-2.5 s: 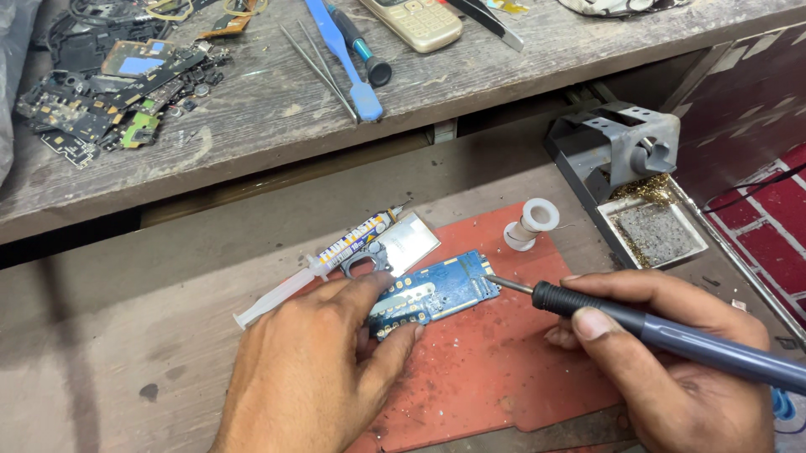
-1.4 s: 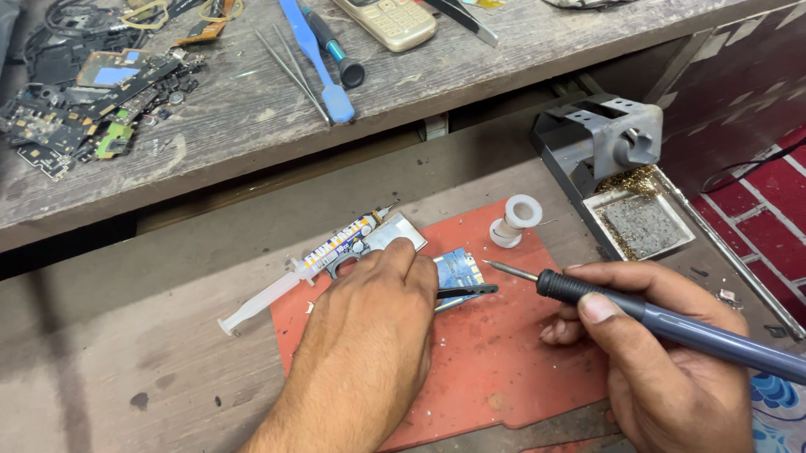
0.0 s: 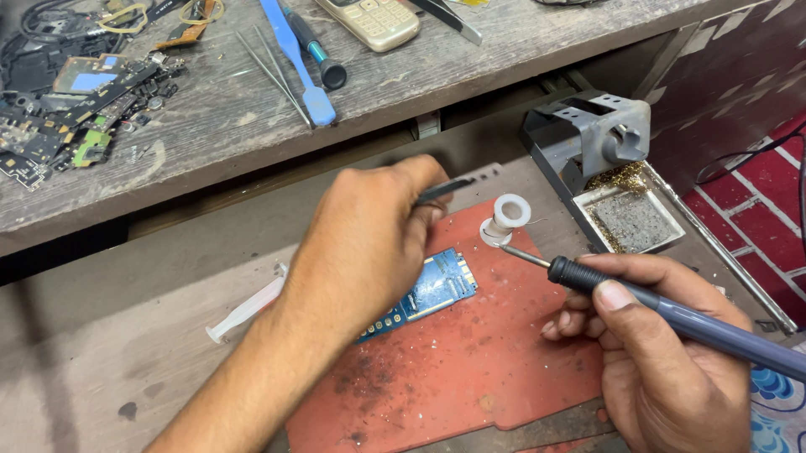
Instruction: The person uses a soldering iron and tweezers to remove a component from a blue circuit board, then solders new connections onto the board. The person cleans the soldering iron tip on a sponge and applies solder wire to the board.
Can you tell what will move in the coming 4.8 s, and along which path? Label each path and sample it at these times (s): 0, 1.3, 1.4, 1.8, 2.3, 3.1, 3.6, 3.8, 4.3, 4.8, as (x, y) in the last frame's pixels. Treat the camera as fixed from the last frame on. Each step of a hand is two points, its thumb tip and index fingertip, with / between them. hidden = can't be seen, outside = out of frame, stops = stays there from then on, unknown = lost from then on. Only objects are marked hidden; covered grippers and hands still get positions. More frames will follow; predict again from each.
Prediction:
soldering iron with blue-gray handle: (667, 312) (638, 310) (637, 302) (642, 281) (600, 322) (598, 318) (597, 315) (598, 314) (599, 310) (601, 307)
dark metal tweezers with perforated handle: (441, 190) (341, 267) (341, 269) (340, 274) (340, 274) (337, 272) stops
left hand: (432, 211)/(441, 188) (383, 291)/(370, 272) (380, 296)/(366, 276) (379, 294)/(365, 280) (374, 296)/(359, 284) (373, 293)/(358, 281) stops
right hand: (614, 291)/(585, 265) (581, 302)/(556, 274) (588, 295)/(557, 275) (621, 262)/(571, 280) (516, 331)/(515, 301) (514, 332)/(509, 304) (515, 327)/(511, 303) (517, 326)/(512, 304) (516, 324)/(512, 304) (520, 316)/(511, 299)

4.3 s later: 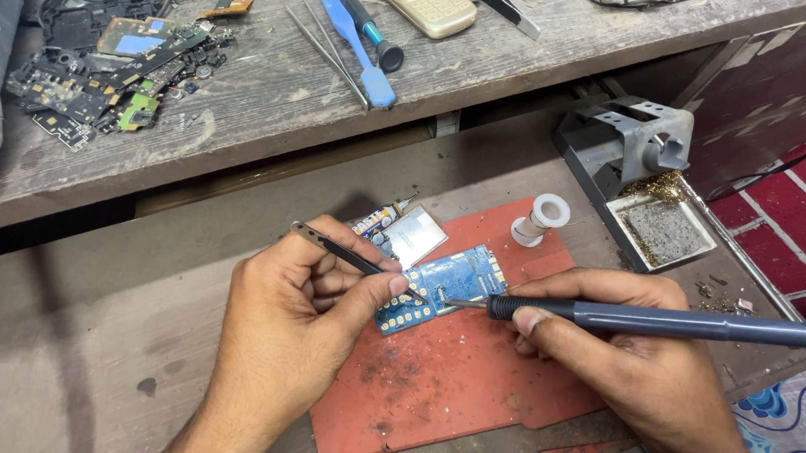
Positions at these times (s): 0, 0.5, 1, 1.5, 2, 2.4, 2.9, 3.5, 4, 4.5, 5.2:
soldering iron with blue-gray handle: (617, 317) (620, 314) (641, 301) (714, 291) (791, 269) (765, 245) (769, 266) (751, 262) (775, 251) outside (667, 308)
dark metal tweezers with perforated handle: (358, 262) (356, 262) (357, 261) (391, 220) (665, 108) (660, 121) (657, 119) (657, 123) (658, 121) (656, 133) (382, 240)
left hand: (393, 283)/(379, 270) (391, 285)/(375, 269) (391, 283)/(375, 270) (425, 245)/(412, 241) (658, 132)/(627, 130) (612, 158)/(616, 138) (603, 159)/(612, 142) (593, 165)/(608, 143) (589, 165)/(607, 142) (596, 168)/(613, 150) (400, 260)/(403, 245)
right hand: (532, 326)/(527, 306) (538, 318)/(528, 301) (585, 291)/(552, 268) (712, 265)/(647, 265) (701, 232)/(704, 212) (657, 210)/(668, 178) (657, 223)/(668, 195) (663, 216)/(673, 187) (670, 213)/(682, 185) (756, 229)/(733, 231) (606, 296)/(579, 275)

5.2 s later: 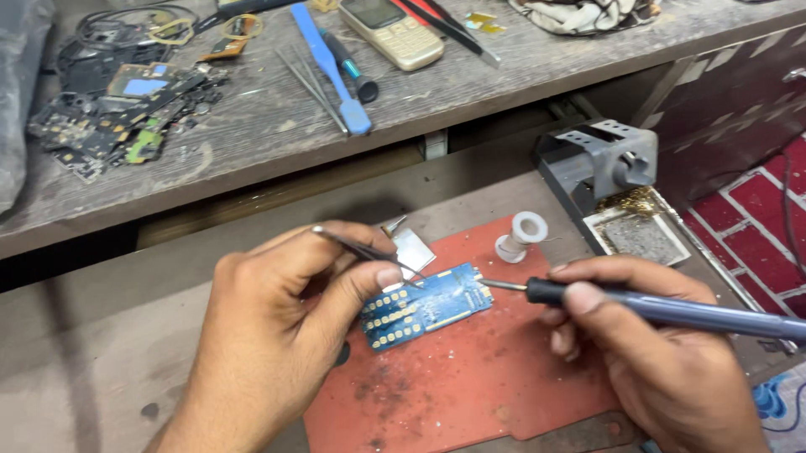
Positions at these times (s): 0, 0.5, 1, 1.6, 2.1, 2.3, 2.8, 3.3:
soldering iron with blue-gray handle: (642, 307) (602, 326) stops
dark metal tweezers with perforated handle: (369, 253) (361, 287) (357, 289) stops
left hand: (386, 271)/(388, 257) (373, 298)/(373, 286) stops
right hand: (585, 299)/(560, 280) (514, 335)/(515, 307) (520, 327)/(523, 308) (517, 328)/(519, 307) (520, 331)/(523, 309) stops

